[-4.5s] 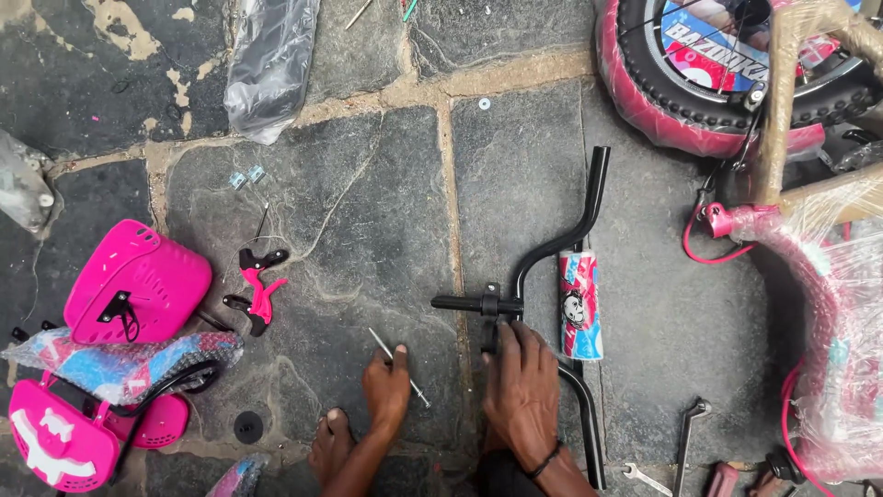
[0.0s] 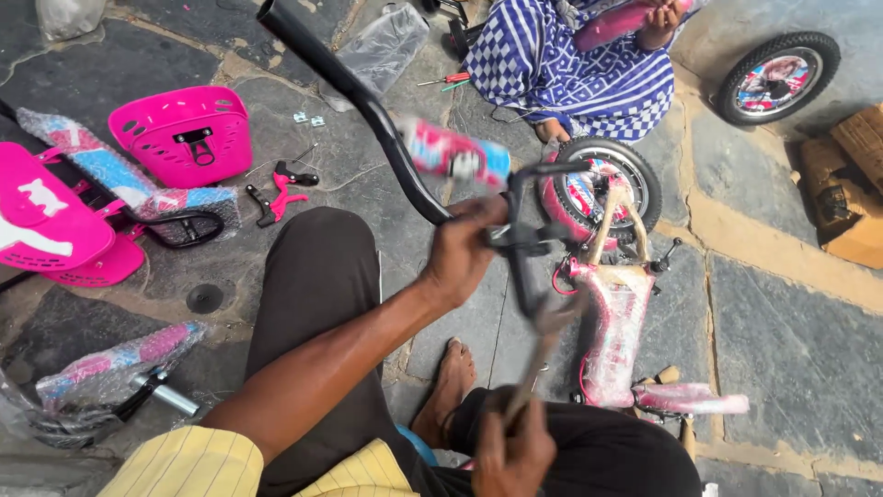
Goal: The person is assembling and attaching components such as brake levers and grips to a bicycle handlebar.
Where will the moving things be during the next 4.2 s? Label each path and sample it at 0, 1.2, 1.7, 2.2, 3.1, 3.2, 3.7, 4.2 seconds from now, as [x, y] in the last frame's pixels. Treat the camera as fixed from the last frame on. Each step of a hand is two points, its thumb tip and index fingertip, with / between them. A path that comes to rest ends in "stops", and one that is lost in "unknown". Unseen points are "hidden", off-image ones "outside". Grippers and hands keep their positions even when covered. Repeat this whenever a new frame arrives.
black handlebar with stem and printed pad: [490, 228] [474, 232] [486, 230] [481, 234] [471, 248] [478, 243] [509, 265] [492, 268]
large rusty open-ended spanner: [535, 362] hidden hidden hidden [545, 383] [647, 418] [569, 360] [562, 387]
left hand: [491, 203]/[500, 223] [477, 214]/[489, 225] [490, 224]/[501, 235] [487, 219]/[498, 233] [483, 220]/[498, 239] [487, 227]/[502, 237] [518, 244]/[530, 251] [519, 246]/[527, 255]

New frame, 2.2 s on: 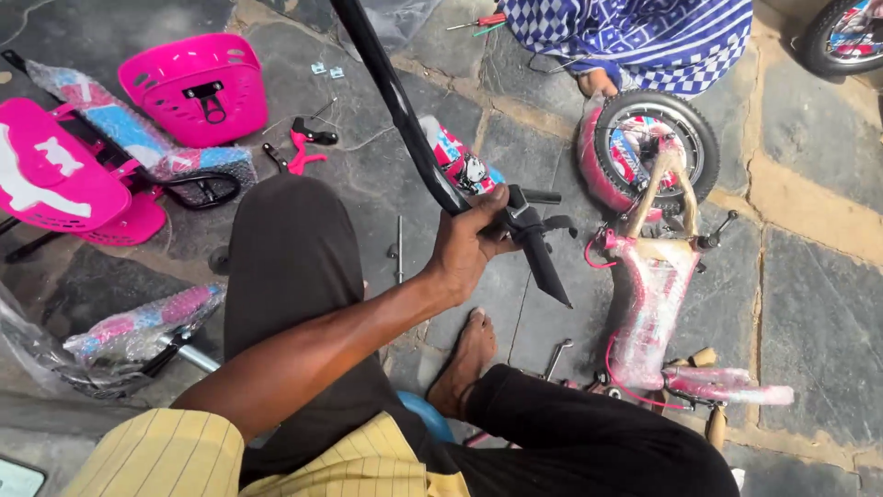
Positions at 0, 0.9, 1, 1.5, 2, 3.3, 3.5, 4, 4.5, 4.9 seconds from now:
black handlebar with stem and printed pad: [494, 215] [488, 230] [497, 225] [533, 250] [514, 252] [490, 246] [509, 240] [522, 247] [503, 246] [515, 243]
large rusty open-ended spanner: hidden [560, 372] [669, 415] [584, 350] [575, 380] [607, 275] [856, 362] [751, 254] [563, 265] [849, 249]
left hand: [500, 199]/[513, 214] [498, 198]/[514, 218] [503, 206]/[519, 216] [536, 224]/[548, 232] [536, 226]/[546, 236] [516, 218]/[528, 226] [520, 221]/[532, 230] [528, 217]/[541, 235] [516, 211]/[531, 230] [511, 204]/[528, 233]

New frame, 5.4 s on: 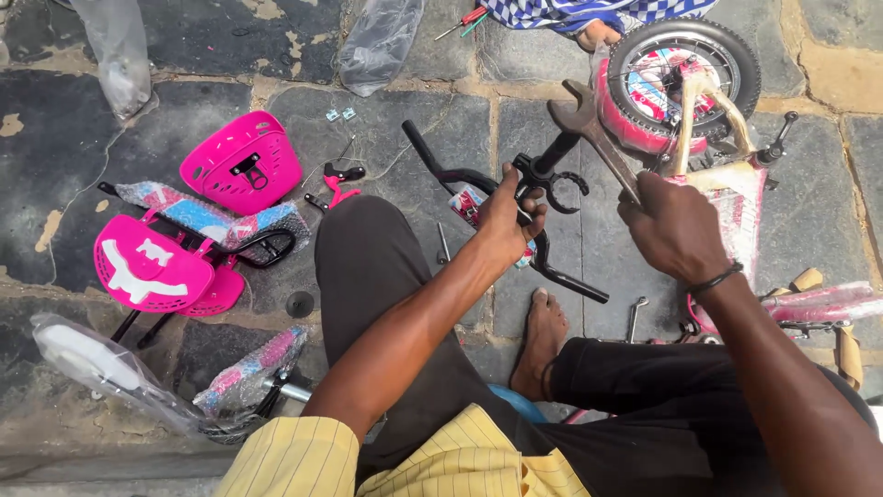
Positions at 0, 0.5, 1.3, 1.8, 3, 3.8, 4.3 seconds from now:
black handlebar with stem and printed pad: [513, 196] [514, 181] [505, 147] [517, 199] [507, 179] stops
long silver stem bolt: [444, 243] [444, 243] [444, 243] [444, 243] [546, 178] [516, 190] [519, 187]
small metal wedge nut: [441, 260] [441, 260] [441, 260] [441, 260] [428, 193] [454, 166] [457, 161]
large rusty open-ended spanner: [614, 159] [817, 89] [626, 283] [601, 251] [609, 230] stops
left hand: [509, 156]/[540, 187] [511, 145]/[548, 181] [491, 122]/[502, 143] [501, 184]/[509, 204] [425, 203]/[419, 200] [440, 166]/[438, 174] [440, 163]/[440, 170]
right hand: [632, 193]/[648, 195] [723, 134]/[734, 132] [635, 319]/[649, 314] [598, 281]/[610, 279] [567, 206]/[565, 208] [517, 199]/[515, 202] [515, 201]/[516, 196]

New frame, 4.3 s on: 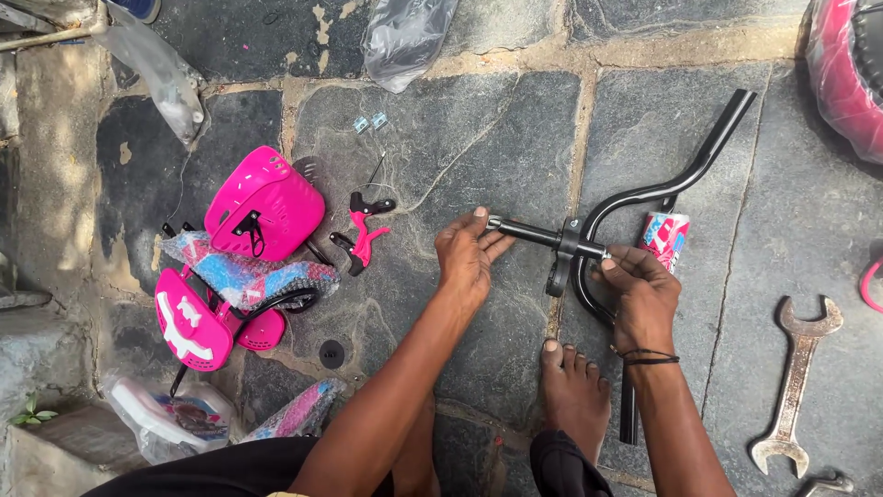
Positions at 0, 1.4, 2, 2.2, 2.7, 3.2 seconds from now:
black handlebar with stem and printed pad: [582, 246] [577, 258] [568, 261] [567, 261] stops
long silver stem bolt: [606, 254] [595, 268] [586, 269] stops
right hand: [607, 263]/[611, 251] [620, 267]/[601, 264] [590, 269]/[586, 267] [592, 263]/[584, 274] [603, 258]/[588, 276] [599, 262]/[585, 279]

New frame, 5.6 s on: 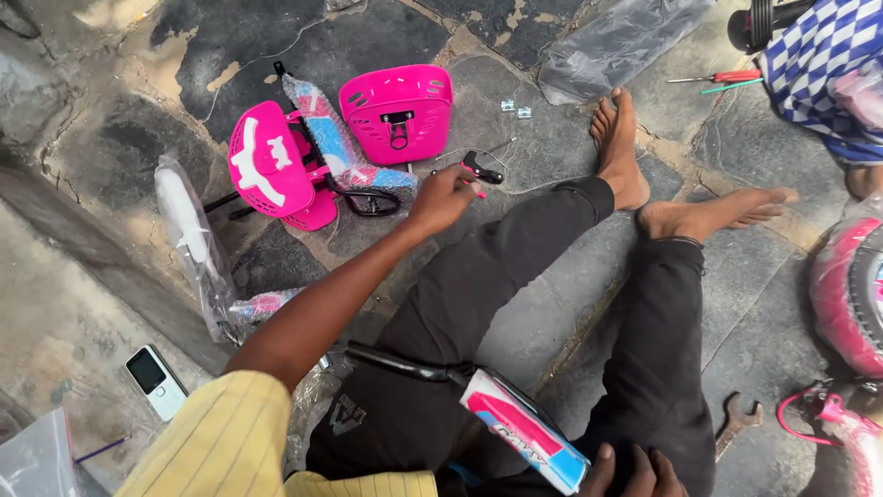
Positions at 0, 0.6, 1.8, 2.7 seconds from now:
pink and black brake lever: [476, 171] [493, 187] outside [537, 474]
pink and black brake lever: [466, 186] hidden outside outside
left hand: [477, 187]/[472, 176] [519, 157]/[519, 128] outside outside/[587, 458]
right hand: [622, 445]/[643, 454] [599, 459]/[619, 461] outside outside

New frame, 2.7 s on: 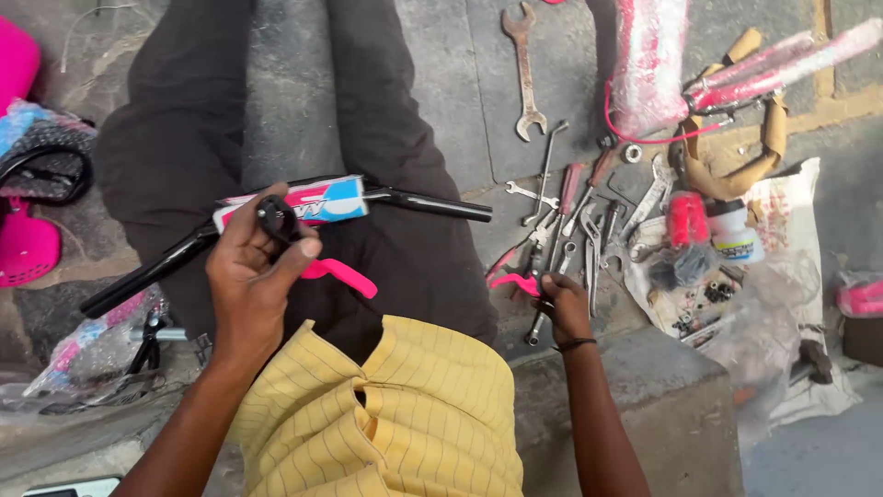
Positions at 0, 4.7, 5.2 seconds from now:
pink and black brake lever: [528, 286] [488, 219] [488, 219]
right hand: [547, 277]/[541, 275] [780, 363]/[768, 364] unknown

